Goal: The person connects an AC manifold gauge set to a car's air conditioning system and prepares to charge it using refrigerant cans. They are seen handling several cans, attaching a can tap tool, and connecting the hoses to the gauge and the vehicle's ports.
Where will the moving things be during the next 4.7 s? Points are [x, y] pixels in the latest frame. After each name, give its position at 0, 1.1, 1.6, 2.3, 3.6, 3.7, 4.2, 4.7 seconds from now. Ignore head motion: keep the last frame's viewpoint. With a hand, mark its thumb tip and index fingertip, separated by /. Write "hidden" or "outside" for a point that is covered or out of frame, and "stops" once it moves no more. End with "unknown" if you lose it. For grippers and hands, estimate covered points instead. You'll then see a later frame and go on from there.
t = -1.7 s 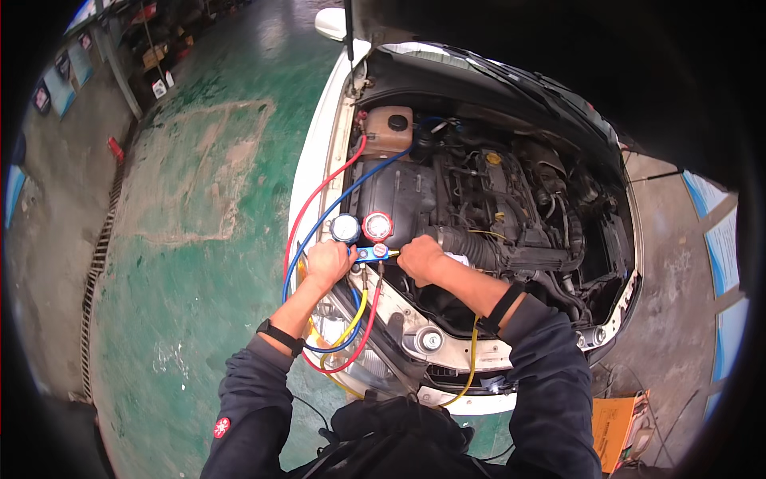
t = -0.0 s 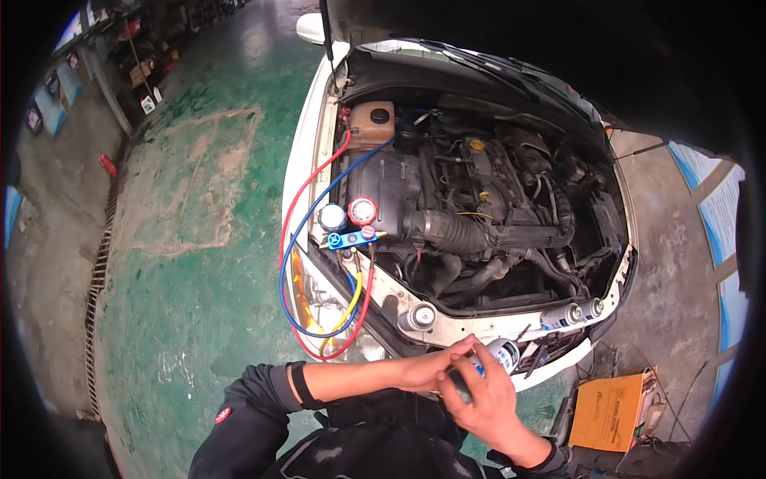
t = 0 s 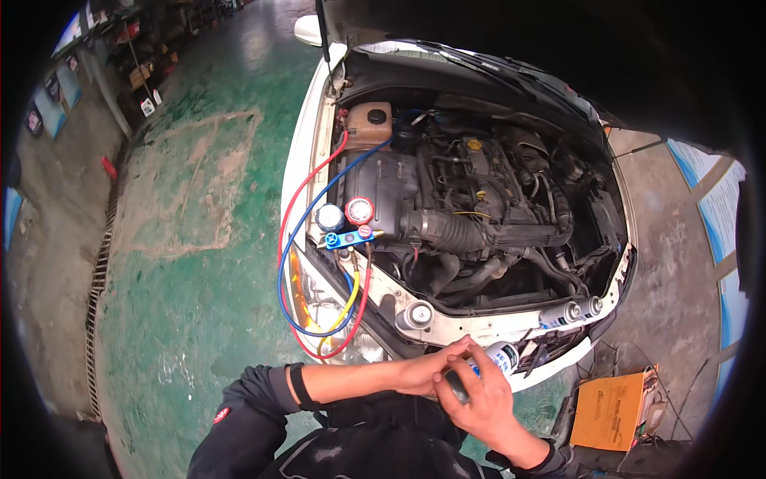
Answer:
white and blue refrigerant can: [490, 363] [378, 445] [296, 416] [243, 402] [329, 340] [331, 340] [346, 344] [357, 345]
brass can tap valve: hidden [410, 405] [342, 396] [281, 371] [390, 358] [389, 362] [398, 374] [404, 379]
yellow charging hose: [340, 320] [349, 385] [297, 366] [314, 336] [350, 299] [353, 300] [361, 297] [366, 295]
left hand: [462, 337]/[482, 360] [375, 454]/[369, 431] [282, 421]/[273, 408] [240, 419]/[210, 400] [296, 346]/[314, 318] [308, 330]/[321, 325] [306, 339]/[338, 322] [319, 340]/[354, 319]
right hand: [445, 382]/[440, 375] [394, 418]/[399, 413] [326, 395]/[334, 397] [270, 364]/[274, 381] [386, 344]/[373, 357] [393, 350]/[376, 358] [403, 365]/[384, 368] [408, 368]/[393, 366]

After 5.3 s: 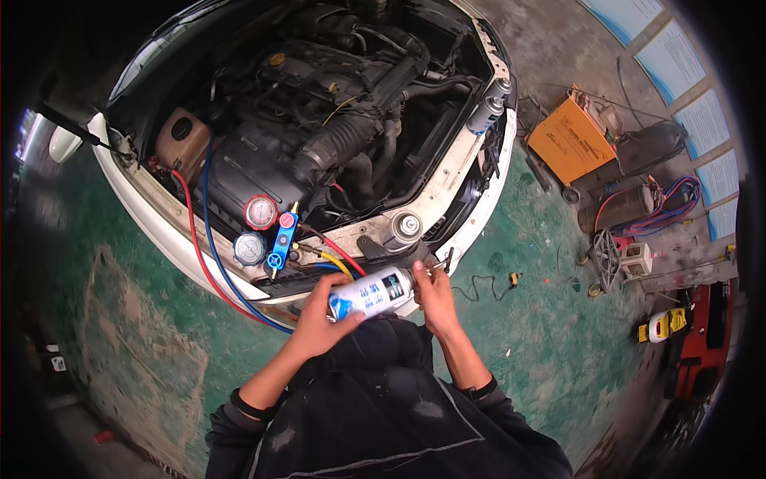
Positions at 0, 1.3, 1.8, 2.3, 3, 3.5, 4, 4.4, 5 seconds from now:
white and blue refrigerant can: [371, 295] [406, 316] [401, 312] [412, 308] [405, 305] [404, 307] [379, 306] [362, 327] [365, 319]
brass can tap valve: [429, 272] [446, 289] [446, 291] [457, 289] [451, 285] [451, 289] [452, 292] [452, 294] [451, 308]
yellow charging hose: [337, 263] [344, 272] [339, 268] [344, 269] [339, 266] [340, 266] [341, 269] [349, 276] [361, 271]
left hand: [362, 315]/[346, 282] [392, 342]/[404, 306] [396, 304]/[386, 301] [407, 308]/[402, 303] [403, 305]/[396, 300] [400, 308]/[393, 302] [353, 318]/[364, 294] [323, 336]/[354, 305] [333, 330]/[357, 301]
right hand: [416, 262]/[411, 277] [433, 282]/[427, 289] [431, 284]/[426, 287] [443, 279]/[441, 284] [439, 276]/[436, 283] [438, 280]/[436, 289] [452, 278]/[449, 288] [454, 277]/[450, 291] [419, 325]/[429, 302]

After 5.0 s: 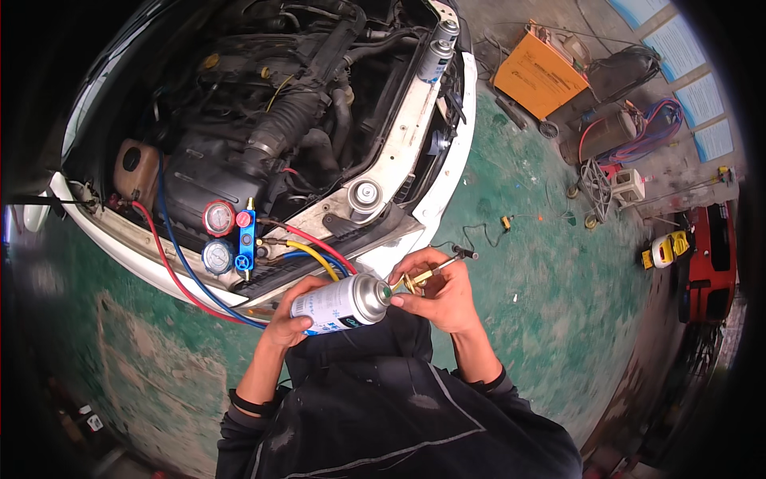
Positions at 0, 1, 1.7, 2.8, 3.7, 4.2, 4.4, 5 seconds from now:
white and blue refrigerant can: [340, 304] [297, 329] [388, 285] [402, 158] stops
brass can tap valve: [425, 275] [383, 271] [425, 295] [461, 256] [387, 334] [372, 288] [384, 241] [406, 203]
yellow charging hose: [318, 256] [313, 267] [316, 259] [337, 282] [323, 277] [385, 352] [407, 342] [414, 264]
left hand: [309, 323]/[331, 286] [327, 356]/[313, 308] [403, 293]/[378, 254] [442, 278]/[439, 260] [366, 337]/[371, 328] [346, 304]/[347, 283] [382, 291]/[365, 251] [397, 220]/[397, 210]
right hand: [394, 301]/[399, 273] [365, 295]/[364, 274] [416, 315]/[411, 305] [439, 266]/[444, 258] [376, 342]/[379, 329] [357, 298]/[360, 275] [369, 255]/[372, 232] [414, 182]/[403, 208]

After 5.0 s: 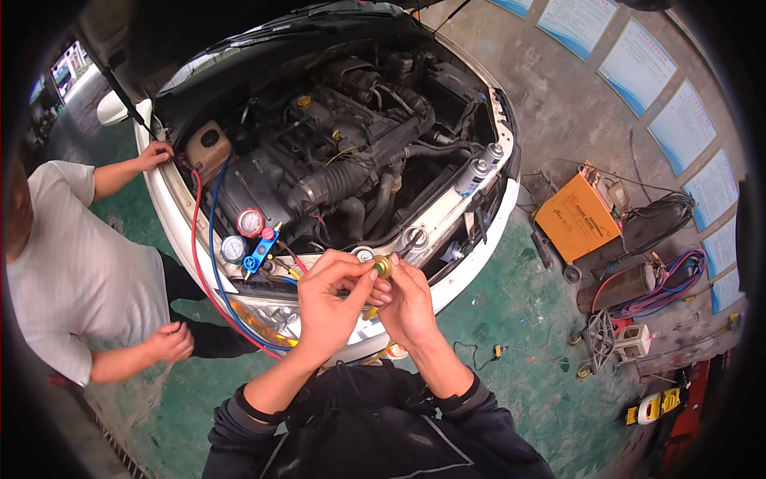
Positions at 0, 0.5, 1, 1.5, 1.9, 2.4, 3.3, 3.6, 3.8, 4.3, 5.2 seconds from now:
white and blue refrigerant can: [470, 177] [470, 177] [470, 177] [462, 177] [491, 187] [404, 406] [358, 388] [365, 375] [372, 365] [335, 370] [315, 353]
brass can tap valve: [382, 267] [353, 303] [327, 334] [356, 364] [358, 376] [366, 379] [323, 356] [336, 343] [345, 334] [378, 315] [369, 317]
yellow charging hose: [369, 314] [317, 273] [336, 279] [404, 320] [386, 342] [299, 329] [295, 332] [302, 330] [306, 331] [362, 390] [366, 390]
left hand: [371, 277]/[374, 269] [365, 303]/[374, 274] [334, 338]/[323, 321] [363, 362]/[348, 351] [360, 372]/[354, 362] [365, 382]/[366, 363] [346, 418]/[319, 374] [384, 408]/[342, 367] [384, 399]/[351, 359] [336, 407]/[317, 360] [268, 361]/[277, 348]
right hand: [394, 254]/[379, 270] [355, 281]/[356, 312] [357, 300]/[360, 319] [449, 176]/[477, 169] [491, 179]/[498, 175] [430, 405]/[379, 385] [373, 367]/[336, 361] [375, 358]/[348, 350] [381, 347]/[359, 340] [388, 302]/[380, 321] [361, 317]/[353, 316]

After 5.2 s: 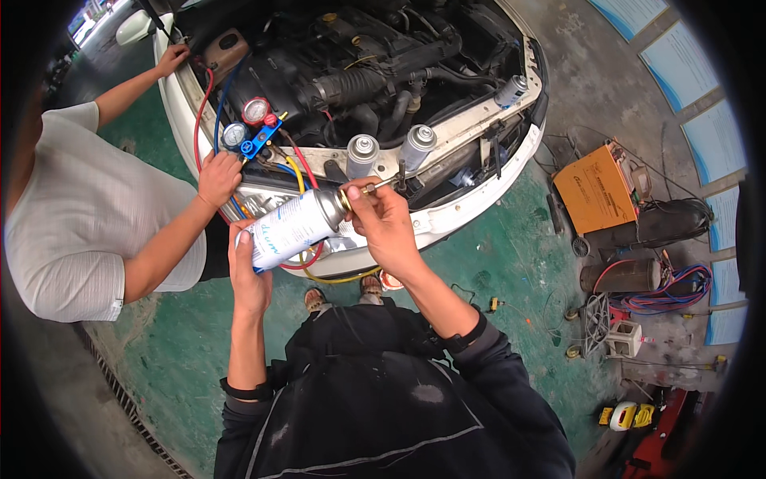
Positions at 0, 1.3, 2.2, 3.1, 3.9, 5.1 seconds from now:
white and blue refrigerant can: [293, 228] [287, 212] [286, 214] [290, 213] [291, 223] [302, 234]
yellow charging hose: [341, 280] [325, 287] stops
left hand: [243, 233]/[257, 225] [251, 204]/[257, 193] [248, 216]/[240, 189] [262, 211]/[256, 195] [260, 221]/[259, 213] [266, 232]/[260, 220]
right hand: [350, 190]/[342, 191] [352, 183]/[347, 180] [350, 187]/[345, 183] [351, 186]/[345, 188] [352, 195]/[346, 199] [357, 200]/[359, 214]

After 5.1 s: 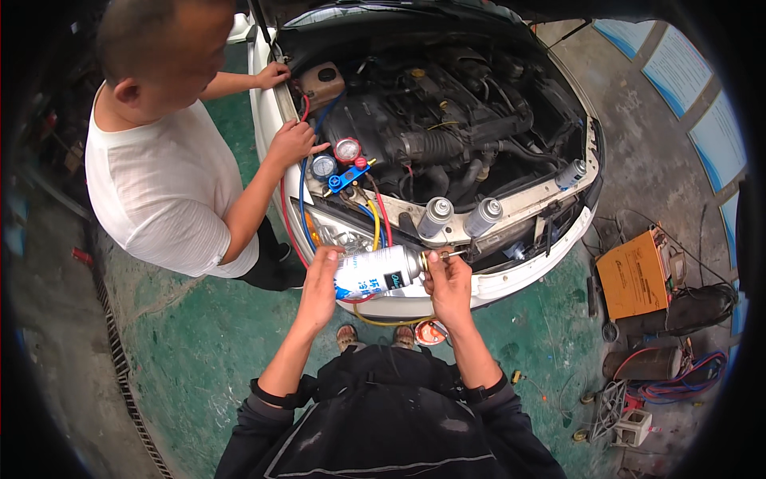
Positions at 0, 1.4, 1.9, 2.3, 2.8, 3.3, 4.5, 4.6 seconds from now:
white and blue refrigerant can: [375, 272] [381, 279] [382, 281] [394, 282] [381, 281] [384, 292] [383, 288] [381, 298]
brass can tap valve: [434, 259] [438, 263] [440, 267] [442, 265] [439, 264] [440, 272] [443, 269] [431, 282]
yellow charging hose: [385, 323] [392, 318] [393, 316] [401, 317] [390, 319] [397, 320] stops
left hand: [343, 262]/[337, 249] [355, 287]/[345, 261] [347, 275]/[363, 280] [372, 310]/[366, 277] [354, 280]/[354, 284] [359, 289]/[358, 280] [363, 302]/[345, 275] [370, 321]/[363, 281]
right hand: [429, 254]/[428, 266] [433, 258]/[426, 264] [434, 264]/[428, 267] [440, 255]/[439, 271] [431, 260]/[428, 275] [432, 271]/[427, 275] [434, 267]/[430, 280] [422, 286]/[423, 285]

